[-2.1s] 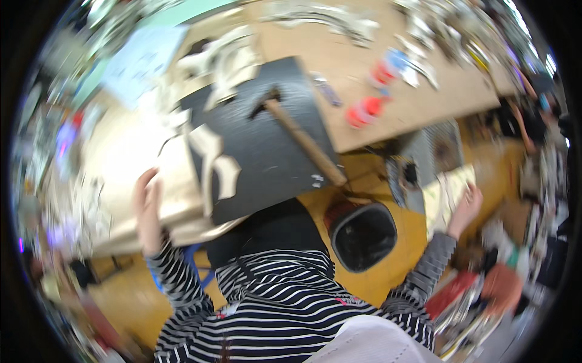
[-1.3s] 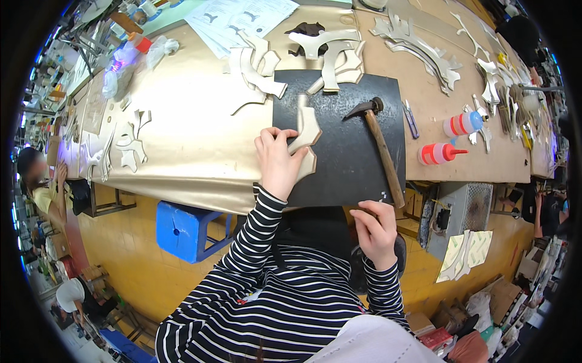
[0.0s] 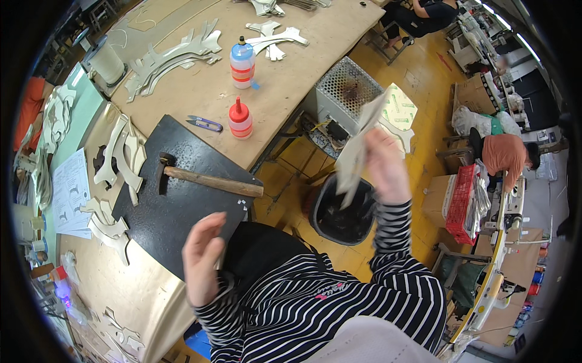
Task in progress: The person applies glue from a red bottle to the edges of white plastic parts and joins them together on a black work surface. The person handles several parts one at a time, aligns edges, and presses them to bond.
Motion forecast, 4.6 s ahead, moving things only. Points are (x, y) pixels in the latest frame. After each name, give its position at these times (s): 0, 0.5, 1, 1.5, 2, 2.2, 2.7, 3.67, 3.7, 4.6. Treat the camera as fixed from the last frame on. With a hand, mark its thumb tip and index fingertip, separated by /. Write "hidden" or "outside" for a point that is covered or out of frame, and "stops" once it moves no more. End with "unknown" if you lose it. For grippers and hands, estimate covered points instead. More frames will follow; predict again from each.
curved cream Y-shaped part: (371, 118) (391, 107) (381, 105) (390, 104) (378, 113) (370, 119) (366, 129) (385, 102) (385, 102) (383, 108)
curved cream Y-shaped part: (350, 163) (403, 133) hidden hidden hidden (352, 151) (278, 205) (262, 238) (263, 238) (328, 165)
left hand: (221, 239)/(218, 217) (175, 257)/(178, 248) (185, 258)/(188, 249) unknown
right hand: (366, 138)/(362, 136) (396, 98)/(396, 101) (387, 97)/(387, 99) (395, 96)/(394, 97) (388, 105)/(387, 107) (370, 134)/(369, 136) (373, 143)/(369, 139) (386, 106)/(388, 105) (387, 107)/(389, 106) (354, 164)/(349, 159)

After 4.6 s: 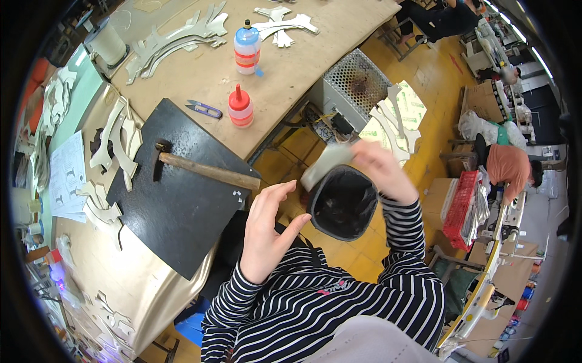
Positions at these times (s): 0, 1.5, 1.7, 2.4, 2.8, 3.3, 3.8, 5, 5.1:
red glue bottle: (240, 108) (240, 108) (240, 108) (240, 108) (240, 108) (240, 108) hidden (195, 236) (191, 245)
curved cream Y-shaped part: (329, 160) (402, 121) stops
curved cream Y-shaped part: hidden hidden hidden (119, 318) (119, 318) (123, 308) (99, 328) (144, 237) (140, 242)
left hand: (302, 216)/(295, 196) (265, 250)/(262, 240) (270, 245)/(269, 235) (130, 238)/(121, 235) (119, 239)/(106, 242) (126, 310)/(119, 307) (107, 324)/(104, 324) (157, 240)/(159, 224) (148, 237)/(147, 222)
right hand: (357, 162)/(352, 156) (412, 98)/(411, 95) (392, 116)/(389, 109) (264, 187)/(255, 185) (326, 103)/(270, 103) (273, 82)/(235, 92) (161, 140)/(160, 107) (205, 212)/(181, 207) (200, 229)/(180, 215)

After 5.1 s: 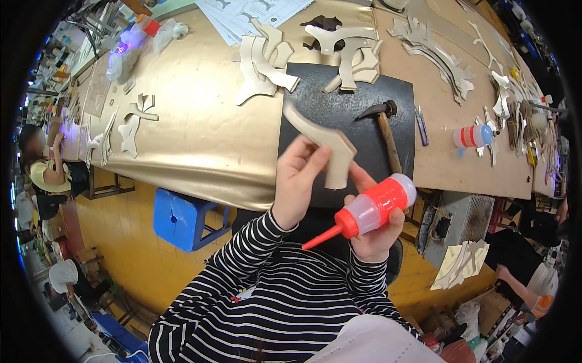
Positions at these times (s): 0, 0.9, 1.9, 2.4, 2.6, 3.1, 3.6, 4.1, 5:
red glue bottle: (375, 207) (431, 222) (422, 227) (414, 233) (451, 223) (429, 227) (424, 227) (422, 235) (419, 231)
curved cream Y-shaped part: (336, 149) (344, 167) (341, 164) (336, 158) (321, 145) (332, 167) (333, 170) (331, 171) (333, 176)
left hand: (323, 146)/(328, 134) (336, 175)/(336, 168) (333, 170)/(332, 164) (328, 162)/(328, 156) (314, 142)/(322, 135) (324, 175)/(313, 146) (321, 179)/(312, 149) (322, 182)/(312, 152) (326, 186)/(329, 167)
right hand: (403, 211)/(370, 171) (432, 261)/(459, 199) (408, 278)/(448, 199) (403, 287)/(425, 205) (471, 268)/(468, 187) (430, 284)/(448, 206) (417, 277)/(438, 200) (408, 285)/(429, 204) (398, 276)/(430, 201)

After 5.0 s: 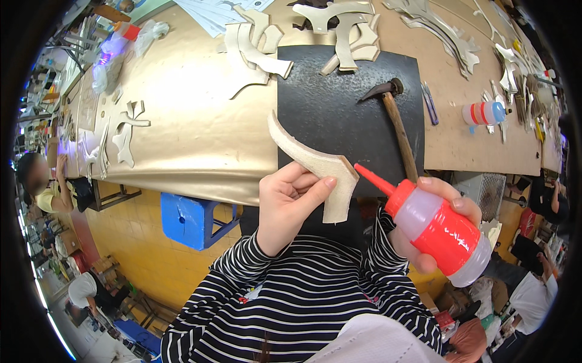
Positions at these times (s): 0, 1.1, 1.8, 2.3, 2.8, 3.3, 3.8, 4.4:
red glue bottle: (436, 231) (424, 227) (427, 229) (428, 230) (437, 227) (430, 235) (453, 213) (444, 190)
curved cream Y-shaped part: (338, 172) (342, 177) (333, 172) (332, 171) (326, 168) (330, 172) (259, 130) (227, 136)
curved cream Y-shaped part: (125, 118) (125, 118) (125, 118) (125, 118) (125, 118) (125, 118) (125, 118) (115, 126)
left hand: (332, 182)/(334, 159) (335, 187)/(338, 166) (329, 182)/(332, 162) (327, 179)/(328, 161) (318, 176)/(319, 154) (322, 180)/(324, 157) (256, 135)/(257, 128) (149, 121)/(151, 122)
right hand: (413, 282)/(447, 197) (397, 283)/(444, 197) (377, 276)/(444, 206) (375, 275)/(442, 203) (419, 284)/(447, 194) (411, 291)/(440, 199) (457, 252)/(476, 179) (454, 215)/(455, 155)

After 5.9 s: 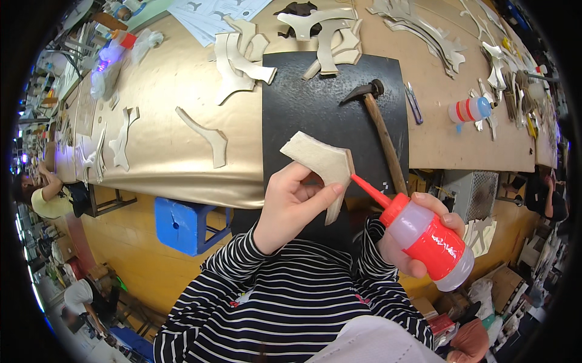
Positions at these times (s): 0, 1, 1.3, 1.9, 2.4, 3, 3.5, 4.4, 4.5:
red glue bottle: (426, 240) (419, 234) (447, 245) (414, 234) (416, 235) (416, 233) stops
curved cream Y-shaped part: (333, 164) (326, 165) (320, 154) (321, 159) (319, 161) (323, 164) (323, 165) (324, 174) (324, 174)
left hand: (337, 190)/(337, 161) (331, 190)/(327, 157) (324, 175)/(321, 151) (325, 183)/(327, 162) (324, 186)/(326, 166) (328, 190)/(329, 165) (327, 191)/(324, 158) (328, 198)/(325, 163) (329, 199)/(325, 163)
right hand: (408, 293)/(439, 215) (393, 282)/(432, 206) (445, 298)/(466, 215) (383, 281)/(429, 205) (383, 283)/(436, 204) (380, 284)/(440, 208) (375, 279)/(434, 206) (388, 283)/(437, 203) (387, 284)/(436, 203)

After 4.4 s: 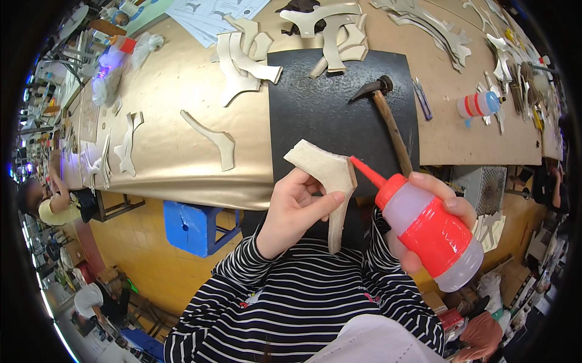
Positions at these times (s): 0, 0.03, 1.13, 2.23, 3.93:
red glue bottle: (427, 231) (428, 230) (445, 220) (453, 178) (394, 206)
curved cream Y-shaped part: (336, 172) (336, 173) (334, 172) (186, 134) (198, 120)
large branched cream-gold part: (124, 154) (124, 154) (124, 154) (124, 154) (341, 135)
left hand: (341, 197)/(336, 161) (341, 197)/(336, 160) (335, 195)/(341, 163) (199, 125)/(198, 117) (356, 149)/(367, 140)
right hand: (401, 283)/(450, 203) (400, 284)/(449, 204) (432, 284)/(474, 198) (479, 180)/(461, 154) (423, 217)/(379, 166)

